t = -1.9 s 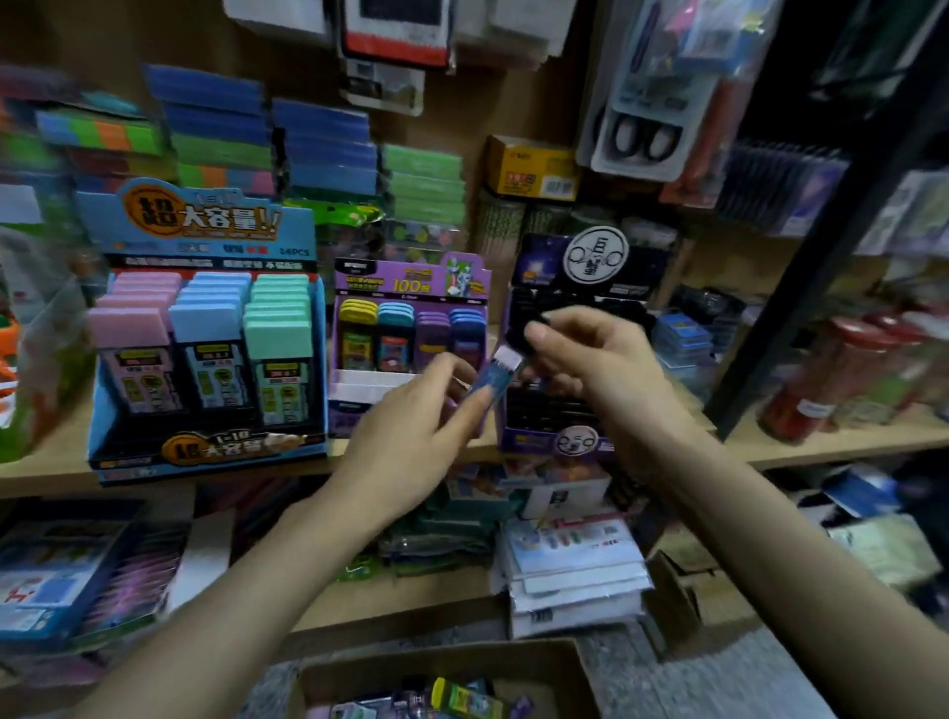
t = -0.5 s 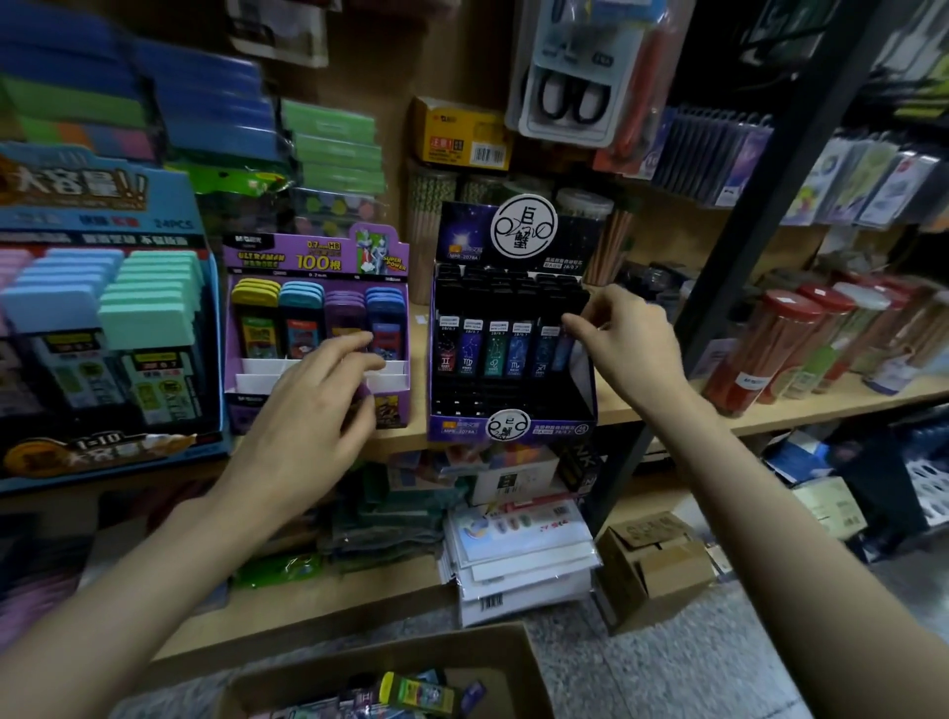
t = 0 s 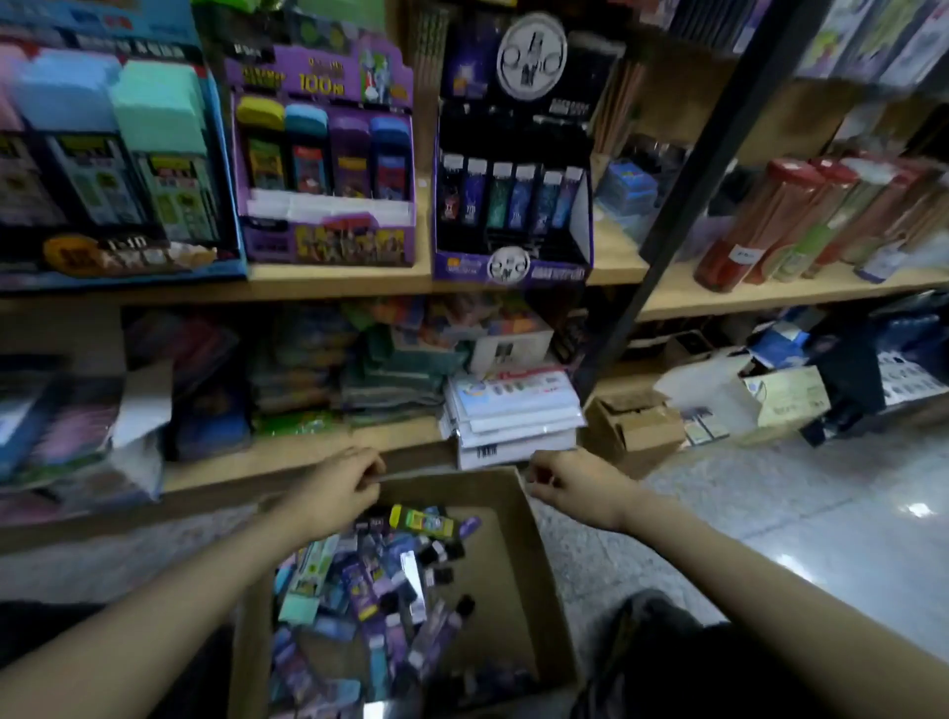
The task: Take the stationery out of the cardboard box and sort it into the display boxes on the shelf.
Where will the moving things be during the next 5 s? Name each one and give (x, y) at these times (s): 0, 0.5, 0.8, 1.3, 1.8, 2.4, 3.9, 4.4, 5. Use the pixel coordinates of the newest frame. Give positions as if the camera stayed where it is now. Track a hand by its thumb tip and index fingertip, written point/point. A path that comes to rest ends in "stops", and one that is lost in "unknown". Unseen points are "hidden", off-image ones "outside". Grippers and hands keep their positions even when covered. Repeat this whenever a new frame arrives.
slim dark red lead tube with black cap: hidden hidden hidden (414, 613) (410, 610) (439, 554) (531, 316) (616, 188) (585, 176)
slim purple Taurus lead tube: hidden hidden hidden hidden hidden hidden (415, 336) (411, 231) (411, 219)
purple Ultraman lead case: (357, 589) (357, 589) (357, 589) (370, 598) (383, 606) (383, 529) (378, 274) (370, 169) (375, 160)
blue Ultraman lead case: hidden hidden hidden hidden (356, 600) (368, 511) (357, 246) (349, 125) (354, 111)
slim teal lead tube with black cap: hidden hidden hidden hidden hidden (370, 622) (369, 421) (365, 312) (365, 296)
left hand: (379, 484)/(382, 473) (353, 633)/(338, 640) (382, 603)/(370, 630) (385, 630)/(371, 632) (394, 641)/(386, 630) (402, 551)/(392, 536) (413, 299)/(408, 292) (407, 191)/(408, 189) (413, 186)/(412, 183)
right hand: (526, 483)/(530, 478) (458, 629)/(472, 632) (431, 619)/(448, 629) (397, 631)/(421, 632) (397, 635)/(397, 639) (432, 551)/(432, 552) (516, 311)/(514, 320) (618, 196)/(627, 190) (580, 187)/(574, 178)

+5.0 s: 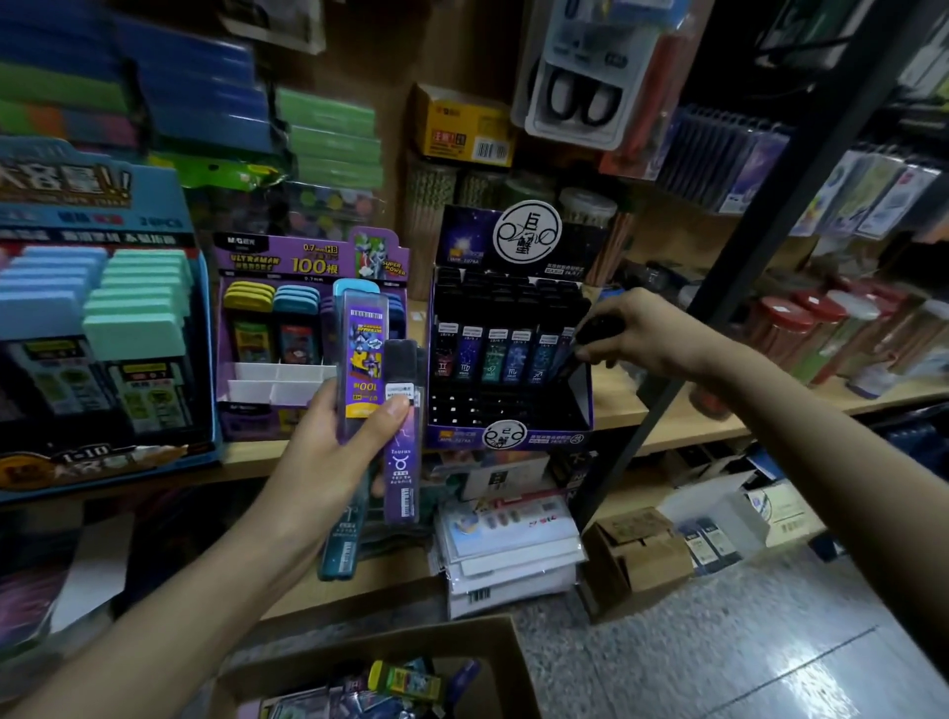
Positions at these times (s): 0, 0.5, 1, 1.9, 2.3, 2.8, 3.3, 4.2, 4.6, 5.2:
slim dark red lead tube with black cap: (583, 348) (566, 354) stops
slim purple Taurus lead tube: (400, 433) (401, 434) (394, 456) (464, 346) (452, 356) (445, 356) stops
slim purple Libra lead tube: hidden hidden hidden (311, 439) (304, 438) (308, 444) (365, 398) (469, 358) (466, 361) (458, 370)
purple Ultraman lead case: (365, 360) (360, 359) (354, 377) (268, 342) (265, 343) (275, 350) (275, 355) (280, 356) (281, 359) (364, 422)
blue Ultraman lead case: (344, 326) (341, 322) (331, 334) (242, 302) (240, 304) (251, 307) (252, 309) (260, 315) (260, 317) (355, 376)
slim teal lead tube with black cap: (346, 531) (342, 533) (324, 565) (266, 536) (257, 536) (255, 544) (262, 552) (263, 541) (260, 544) (276, 585)
left hand: (404, 405)/(403, 386) (399, 404)/(398, 387) (401, 420)/(383, 394) (313, 379)/(306, 367) (309, 377)/(298, 368) (316, 383)/(307, 373) (316, 390)/(310, 372) (315, 389)/(313, 376) (315, 392)/(312, 382) (393, 456)/(376, 418)
right hand: (577, 353)/(571, 344) (565, 342)/(588, 335) (394, 392)/(409, 413) (481, 311)/(491, 306) (461, 330)/(464, 322) (451, 312)/(463, 321) (387, 341)/(381, 351) (485, 329)/(491, 335) (484, 314)/(481, 321) (385, 358)/(391, 347)

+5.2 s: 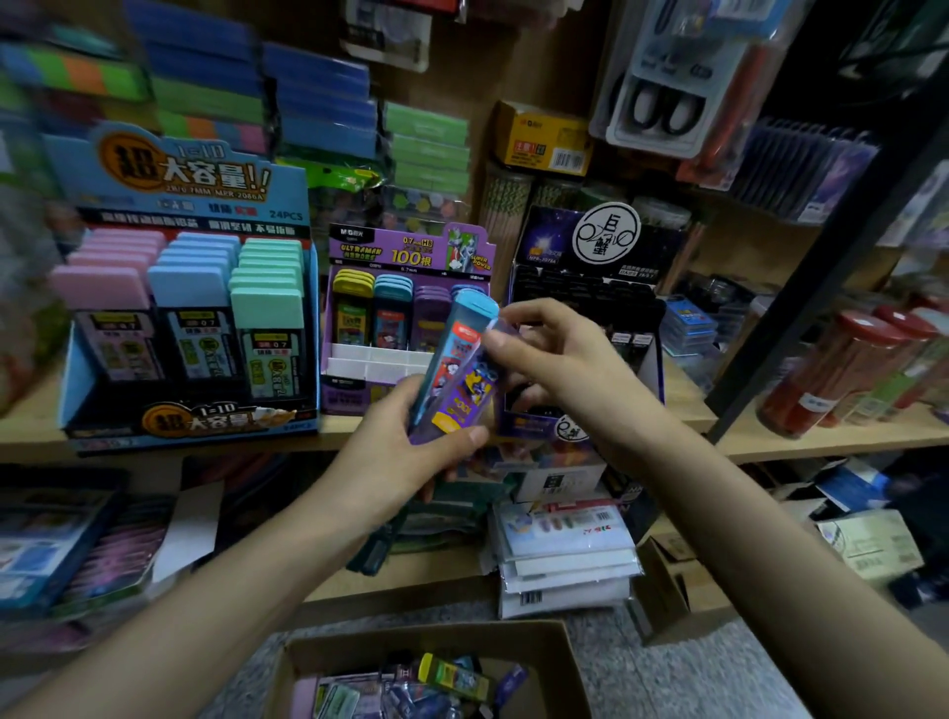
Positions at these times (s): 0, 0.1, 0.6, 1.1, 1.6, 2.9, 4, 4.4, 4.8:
purple Ultraman lead case: (464, 393) (472, 392) (442, 409) (457, 305) (429, 325) stops
blue Ultraman lead case: (454, 353) (457, 353) (381, 300) (333, 279) (339, 298) (398, 297) (389, 320) stops
slim teal lead tube with black cap: (380, 537) (381, 543) (358, 447) (315, 436) (305, 452) (285, 456) (418, 421) (589, 337) (572, 344)
left hand: (485, 429)/(470, 393) (488, 430)/(473, 393) (433, 373)/(406, 353) (347, 319)/(352, 331) (342, 339)/(350, 347) (281, 348)/(286, 355) (426, 357)/(432, 338) (475, 403)/(454, 340) (466, 417)/(458, 356)
right hand: (485, 336)/(486, 328) (492, 349)/(499, 336) (442, 419)/(437, 422) (483, 276)/(490, 262) (441, 309)/(451, 297) (397, 267)/(405, 256) (423, 382)/(422, 371) (611, 304)/(615, 291) (589, 313)/(591, 308)

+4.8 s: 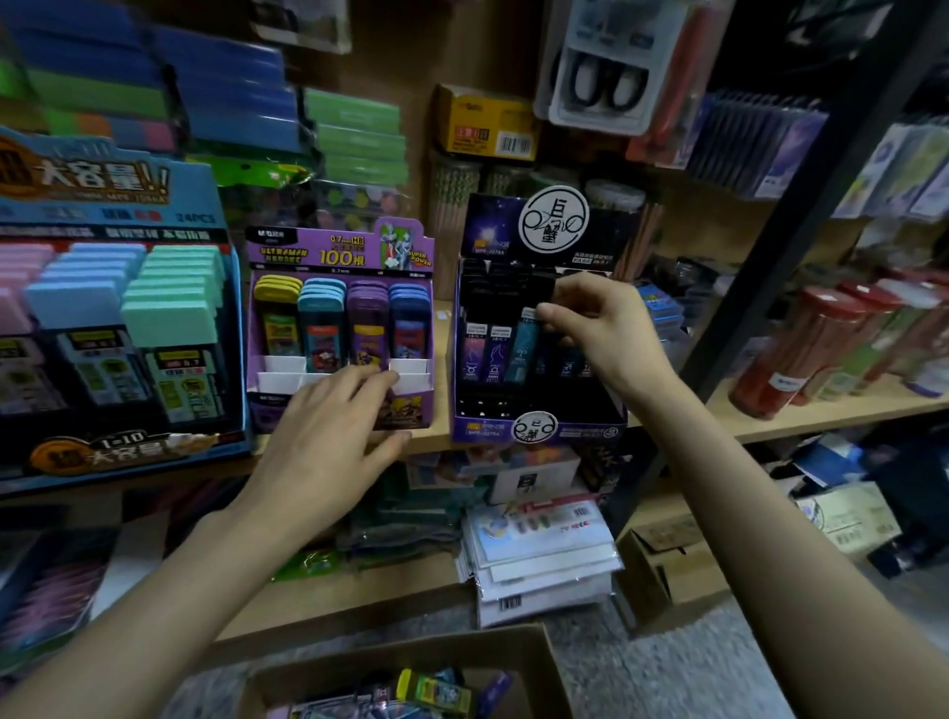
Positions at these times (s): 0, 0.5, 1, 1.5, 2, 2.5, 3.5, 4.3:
yellow Ultraman lead case: (433, 692) (433, 692) (433, 692) (433, 692) (433, 692) outside outside outside
small purple lead tube: (494, 692) (494, 692) (494, 692) (494, 692) (494, 681) outside outside outside
left hand: (412, 426)/(402, 361) (412, 422)/(403, 358) (403, 406)/(408, 368) (341, 718)/(342, 702) outside outside outside outside
right hand: (538, 306)/(539, 301) (546, 315)/(545, 305) (538, 327)/(554, 320) (525, 671)/(534, 659) outside/(468, 691) outside outside outside

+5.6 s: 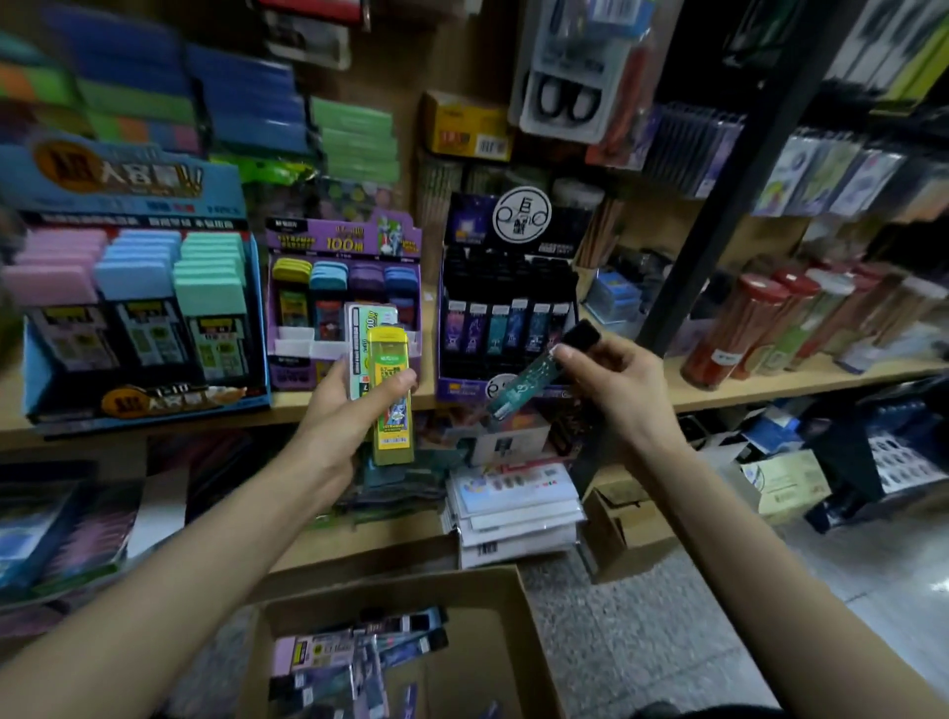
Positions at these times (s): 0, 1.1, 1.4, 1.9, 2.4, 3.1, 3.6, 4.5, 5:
slim teal lead tube with black cap: (537, 377) (498, 327) stops
yellow Ultraman lead case: (390, 396) (396, 376) (383, 363) (387, 390) (388, 339) (285, 289) (293, 299) stops
slim dark red lead tube with black cap: hidden hidden hidden hidden (309, 352) (125, 308) (177, 315) (478, 316) (550, 312)
wide mint green lead case: (368, 356) (378, 331) (359, 325) (364, 343) (287, 330) (102, 289) (160, 293) (353, 334) (375, 343)
blue Ultraman lead case: hidden hidden hidden hidden (304, 428) (145, 397) (183, 401) (361, 419) (373, 427)
left hand: (411, 370)/(397, 349) (414, 351)/(404, 328) (398, 338)/(394, 322) (410, 376)/(399, 341) (314, 317)/(323, 309) (133, 270)/(139, 255) (188, 283)/(195, 263) (365, 318)/(366, 304) (389, 331)/(390, 316)
right hand: (557, 348)/(562, 360) (517, 299)/(534, 300) (488, 289)/(500, 325) (383, 343)/(400, 362) (392, 297)/(401, 301) (273, 265)/(287, 250) (289, 284)/(301, 242) (501, 312)/(508, 298) (558, 294)/(560, 278)

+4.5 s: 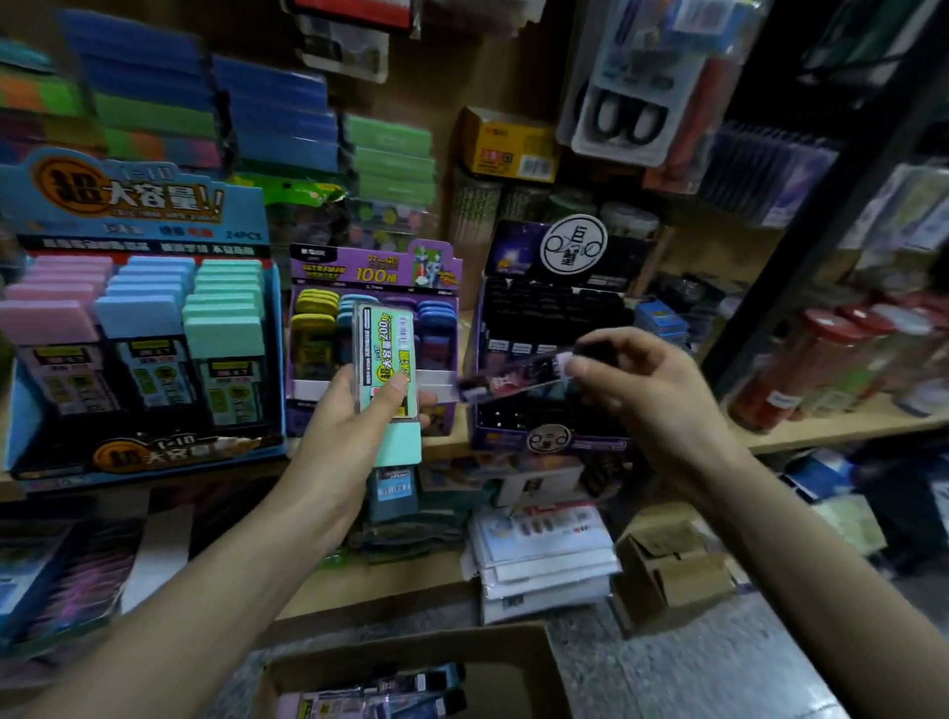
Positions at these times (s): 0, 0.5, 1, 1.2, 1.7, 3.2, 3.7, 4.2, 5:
slim dark red lead tube with black cap: (537, 372) (608, 359) (593, 371) (591, 372) hidden (585, 375) stops
wide mint green lead case: (387, 384) (414, 394) (419, 399) (421, 399) (417, 437) (201, 362) (209, 376) (221, 385) (193, 368)
blue Ultraman lead case: (393, 486) (407, 495) (406, 502) (403, 501) (348, 539) (37, 438) (41, 436) (56, 430) (357, 409)
left hand: (401, 365)/(402, 350) (428, 380)/(429, 363) (431, 389)/(434, 367) (436, 388)/(437, 365) (436, 442)/(437, 406) (19, 333)/(42, 334) (32, 331)/(58, 331) (47, 327)/(63, 320) (311, 355)/(315, 358)
right hand: (562, 366)/(568, 347) (617, 338)/(619, 318) (593, 346)/(608, 335) (592, 337)/(619, 353) (455, 387)/(449, 382) (240, 325)/(232, 307) (244, 340)/(240, 324) (235, 350)/(275, 348) (376, 463)/(376, 462)

